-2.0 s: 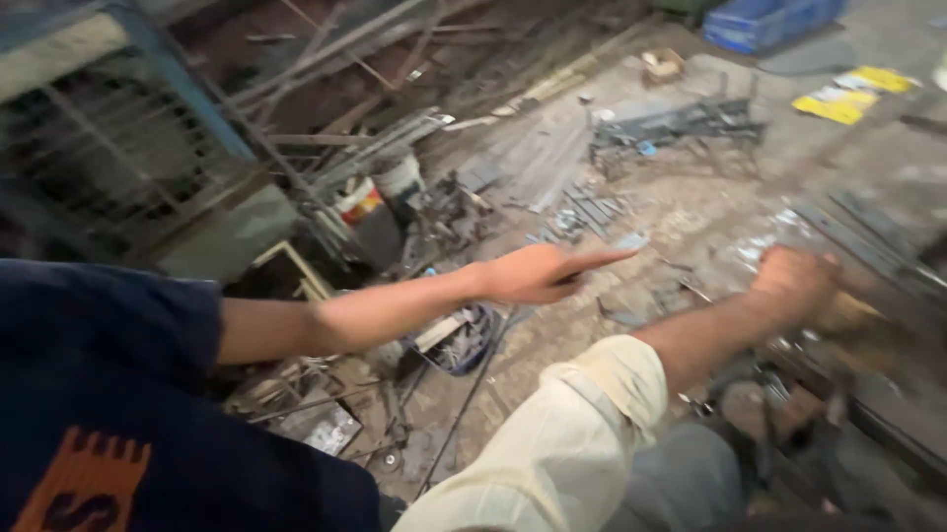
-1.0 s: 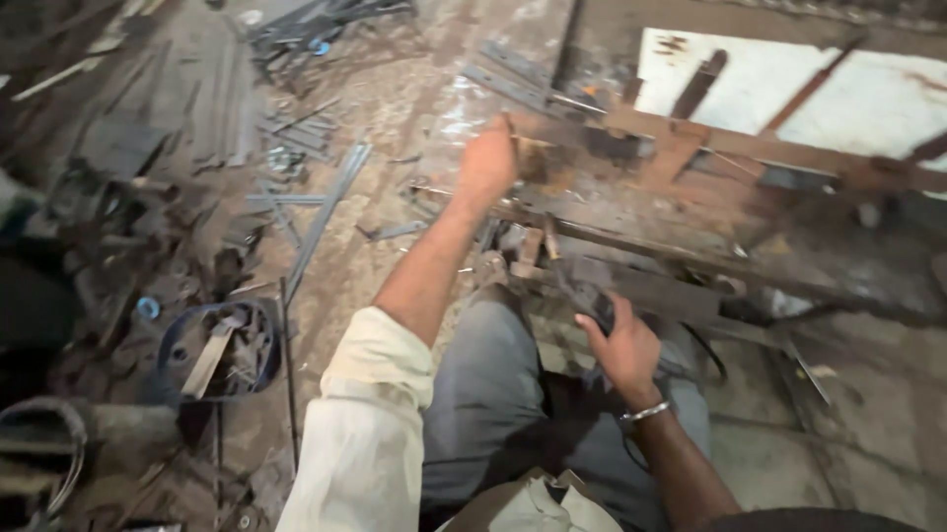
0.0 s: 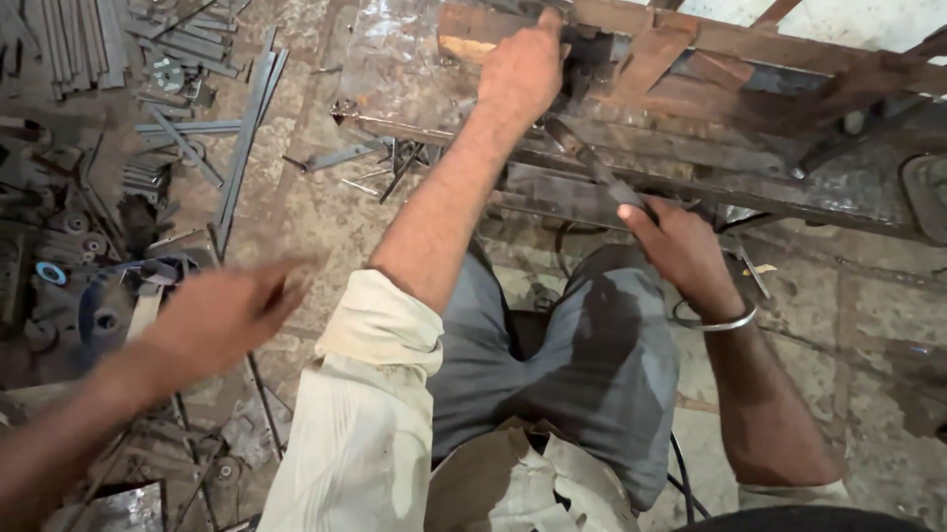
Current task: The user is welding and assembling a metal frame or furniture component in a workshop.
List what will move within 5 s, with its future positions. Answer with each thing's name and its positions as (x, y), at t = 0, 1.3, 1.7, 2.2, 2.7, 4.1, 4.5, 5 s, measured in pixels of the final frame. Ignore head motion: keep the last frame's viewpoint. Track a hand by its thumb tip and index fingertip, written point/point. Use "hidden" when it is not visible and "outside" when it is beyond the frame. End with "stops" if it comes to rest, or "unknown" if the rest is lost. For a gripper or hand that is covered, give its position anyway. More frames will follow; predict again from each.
flat steel bar with two end rods: (673, 148) (648, 135) (667, 134) (690, 137) (681, 135) (680, 143) stops
right hand: (626, 210)/(639, 213) (619, 197)/(636, 200) (621, 207)/(639, 212) (621, 209)/(636, 203) (627, 206)/(640, 207) (624, 211)/(641, 230) (617, 207)/(629, 232) (618, 205)/(630, 232)

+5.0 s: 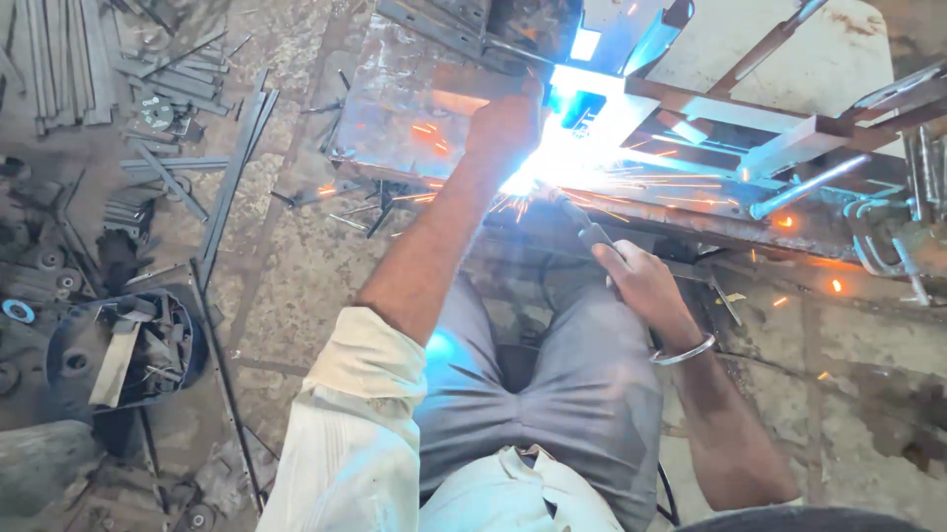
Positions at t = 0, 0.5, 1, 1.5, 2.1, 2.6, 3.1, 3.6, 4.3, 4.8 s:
welding torch: (586, 226) (586, 226) (587, 227) (590, 227) (588, 227) (595, 224) (587, 231) (586, 234) (608, 240) (670, 309)
flat steel bar with two end rods: (648, 192) (647, 191) (645, 192) (647, 189) (644, 192) (644, 195) (645, 197) (645, 197) (642, 203) (584, 214)
left hand: (542, 114)/(528, 89) (544, 113)/(527, 97) (544, 112)/(529, 95) (544, 108)/(526, 86) (544, 116)/(524, 103) (535, 111)/(522, 105) (539, 120)/(522, 106) (525, 118)/(521, 107) (545, 123)/(530, 111) (485, 101)/(477, 124)
right hand: (600, 248)/(611, 273) (598, 247)/(609, 274) (599, 246)/(611, 277) (601, 244)/(613, 272) (600, 247)/(612, 271) (607, 244)/(609, 261) (603, 254)/(613, 269) (597, 253)/(606, 283) (615, 267)/(615, 284) (667, 346)/(662, 353)

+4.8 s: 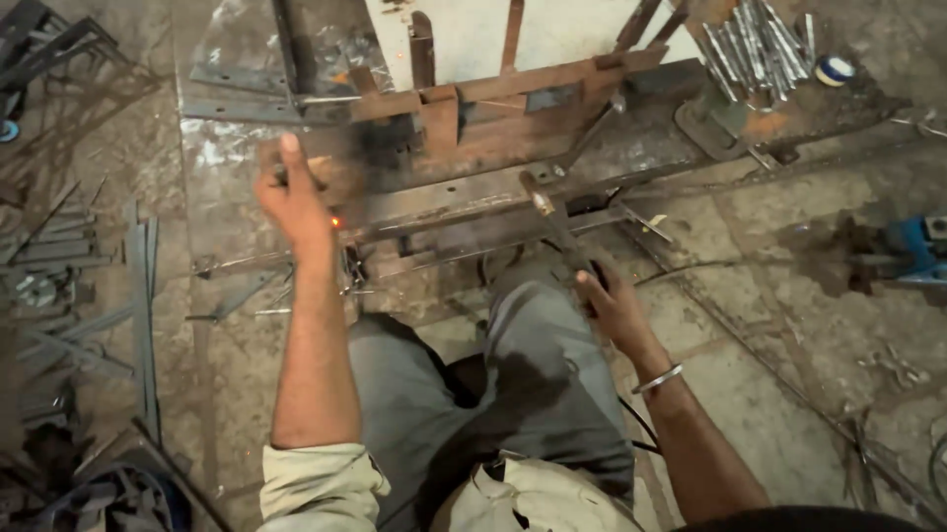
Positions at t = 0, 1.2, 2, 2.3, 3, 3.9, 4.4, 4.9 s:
welding torch: (567, 241) (544, 250) (553, 247) (551, 245) (548, 244) (575, 250) (559, 260) (559, 261)
flat steel bar with two end rods: (447, 197) (393, 209) (394, 220) (393, 222) (393, 223) (358, 233) (370, 264) (367, 266)
left hand: (291, 142)/(302, 164) (243, 229)/(253, 260) (201, 203)/(227, 236) (197, 210)/(225, 250) (200, 217)/(231, 257) (126, 249)/(155, 280) outside/(69, 326) (20, 309)/(76, 336)
right hand: (578, 275)/(580, 282) (554, 285)/(577, 279) (560, 282)/(579, 284) (562, 274)/(576, 287) (557, 267)/(573, 282) (586, 284)/(590, 291) (573, 291)/(573, 292) (570, 291)/(573, 290)

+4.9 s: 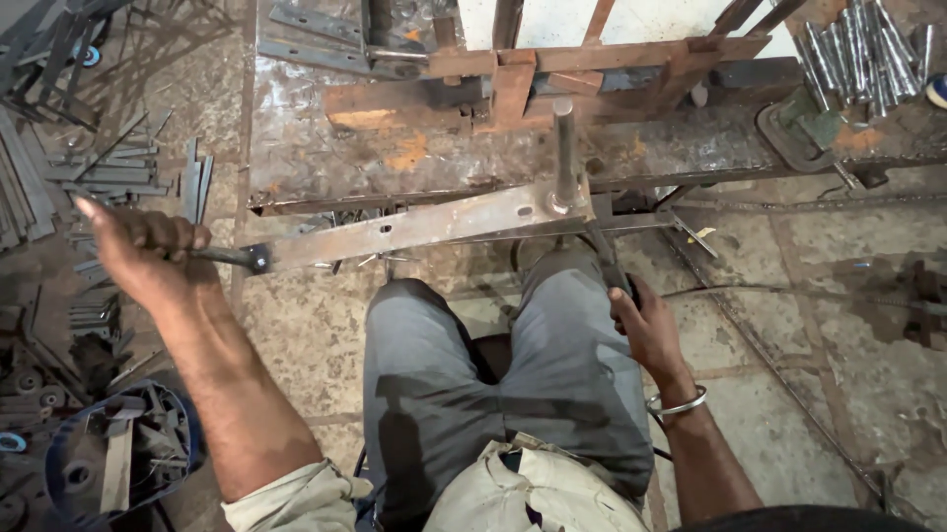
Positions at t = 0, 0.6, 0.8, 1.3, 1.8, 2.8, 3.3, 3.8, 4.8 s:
welding torch: (607, 257) (592, 234) (575, 222) (566, 227) (550, 239) (540, 252) (531, 243) (528, 252) (531, 255)
flat steel bar with two end rods: (414, 228) (230, 305) (178, 374) (317, 329) hidden hidden hidden hidden hidden
flat steel bar with two end rods: (365, 15) (365, 15) (365, 15) (365, 15) (365, 15) outside (131, 102) (338, 217) (465, 148)
left hand: (95, 210)/(139, 245) outside (0, 370)/(21, 394) (263, 284)/(289, 298) (174, 146)/(160, 145) outside outside (146, 196)/(167, 234) (247, 154)/(255, 147)
right hand: (612, 289)/(614, 289) (604, 270)/(605, 273) (592, 260)/(597, 271) (583, 267)/(591, 268) (573, 280)/(585, 269) (564, 287)/(573, 261) (560, 282)/(568, 257) (558, 289)/(567, 275) (562, 293)/(567, 268)

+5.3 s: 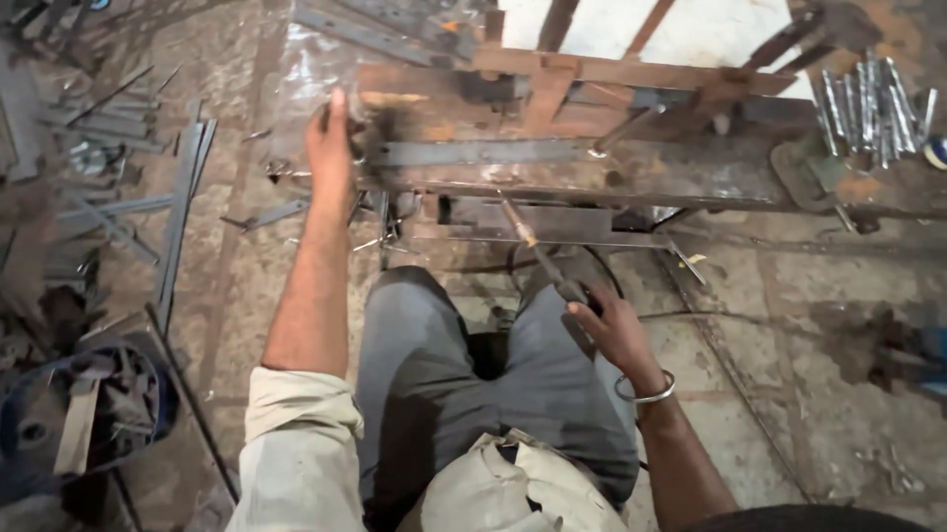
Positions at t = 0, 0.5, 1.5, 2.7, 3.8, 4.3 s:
welding torch: (550, 269) (544, 275) (679, 255) (621, 241) (572, 249) (566, 234)
flat steel bar with two end rods: (481, 152) (457, 166) (424, 176) (450, 151) (437, 132) (445, 132)
left hand: (344, 98)/(359, 115) (300, 100)/(313, 133) (602, 121)/(586, 133) (289, 81)/(305, 105) (315, 45)/(290, 96) (317, 49)/(296, 102)
right hand: (571, 305)/(581, 287) (569, 316)/(579, 287) (665, 290)/(655, 293) (621, 275)/(624, 273) (582, 286)/(594, 290) (574, 271)/(596, 273)

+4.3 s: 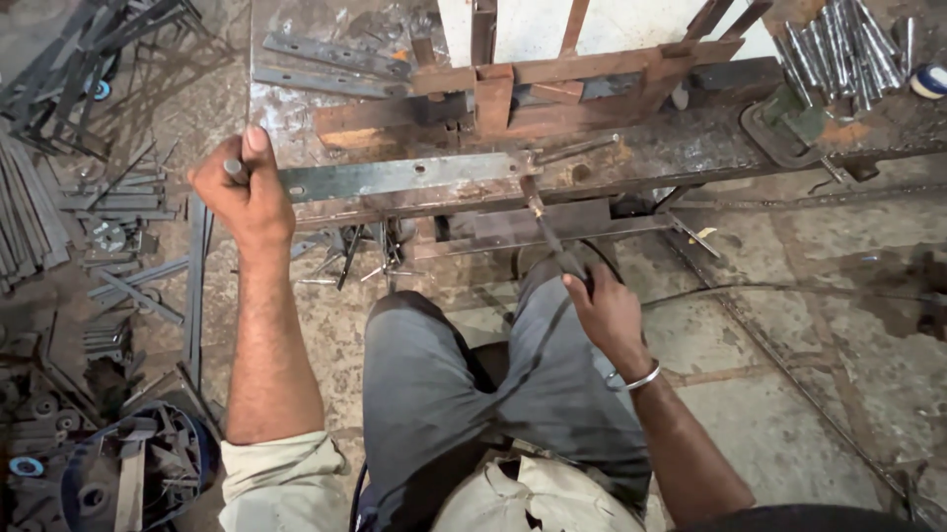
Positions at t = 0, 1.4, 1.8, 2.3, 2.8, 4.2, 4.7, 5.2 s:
welding torch: (553, 242) (550, 225) (547, 223) (552, 228) (548, 226) (556, 233) stops
left hand: (255, 128)/(248, 181) (311, 177)/(288, 224) (302, 177)/(285, 226) (299, 172)/(280, 223) (298, 166)/(283, 215) (288, 156)/(279, 205) (290, 155)/(281, 202) (284, 158)/(277, 211)
right hand: (567, 280)/(592, 276) (555, 254)/(577, 255) (550, 251)/(574, 243) (552, 250)/(574, 246) stops

